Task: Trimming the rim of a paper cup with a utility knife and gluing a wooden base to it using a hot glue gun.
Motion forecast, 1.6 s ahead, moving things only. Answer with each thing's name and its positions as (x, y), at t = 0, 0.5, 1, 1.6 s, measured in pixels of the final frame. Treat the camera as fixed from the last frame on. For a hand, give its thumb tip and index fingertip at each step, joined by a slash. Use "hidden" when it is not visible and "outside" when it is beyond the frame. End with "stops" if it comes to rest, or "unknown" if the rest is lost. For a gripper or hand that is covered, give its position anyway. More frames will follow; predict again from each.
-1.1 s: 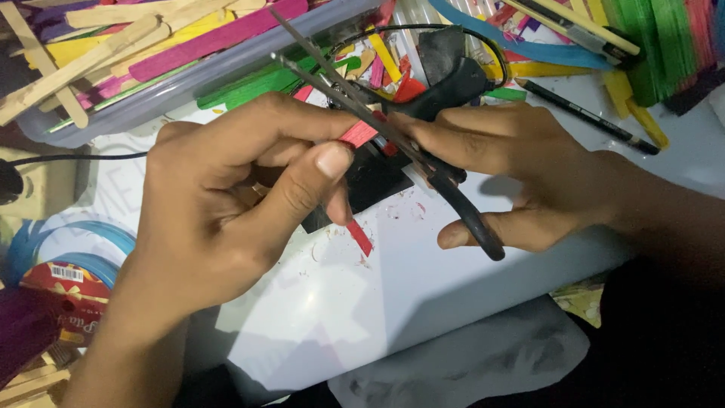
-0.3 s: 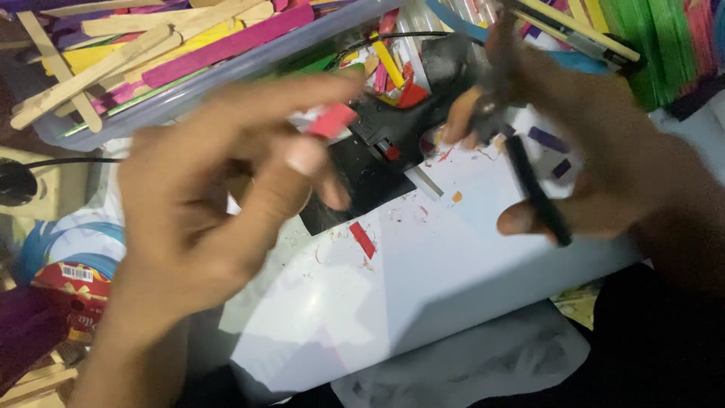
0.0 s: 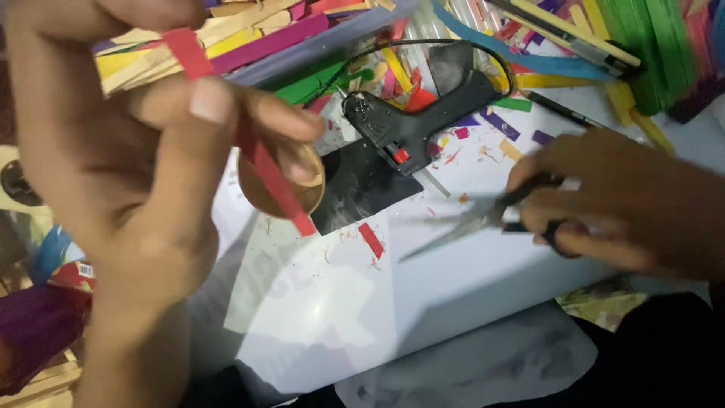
black and orange scissors: (498, 215) (443, 235) stops
long red craft stick: (240, 130) (350, 208) (318, 202) (289, 91)
black hot glue gun: (410, 122) (410, 122) (420, 128) (505, 58)
left hand: (320, 138)/(321, 87) (349, 208)/(348, 187) (344, 190)/(322, 150) (283, 113)/(325, 97)
right hand: (539, 227)/(542, 234) (470, 143)/(423, 133) (450, 132)/(408, 93) (462, 118)/(453, 75)

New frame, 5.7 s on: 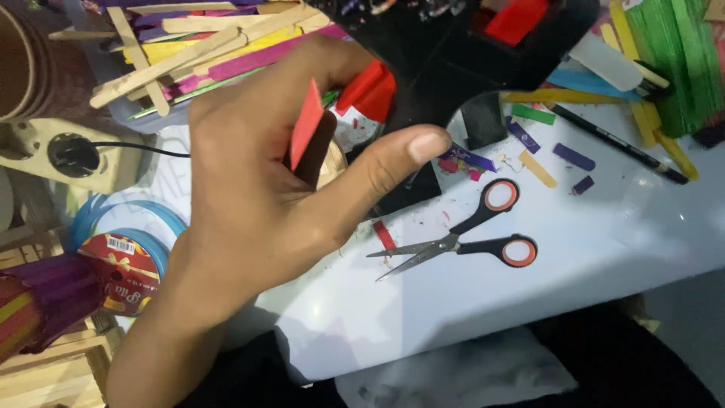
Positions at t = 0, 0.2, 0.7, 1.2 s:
long red craft stick: (305, 125) (302, 127) (389, 196) (328, 110)
black hot glue gun: (453, 51) (446, 53) (519, 139) (605, 117)
left hand: (435, 130)/(377, 113) (434, 133)/(371, 122) (483, 233)/(445, 192) (355, 135)/(348, 124)
right hand: (678, 341)/(627, 325) (585, 348)/(547, 338) (539, 347)/(515, 194) (527, 150)/(494, 140)

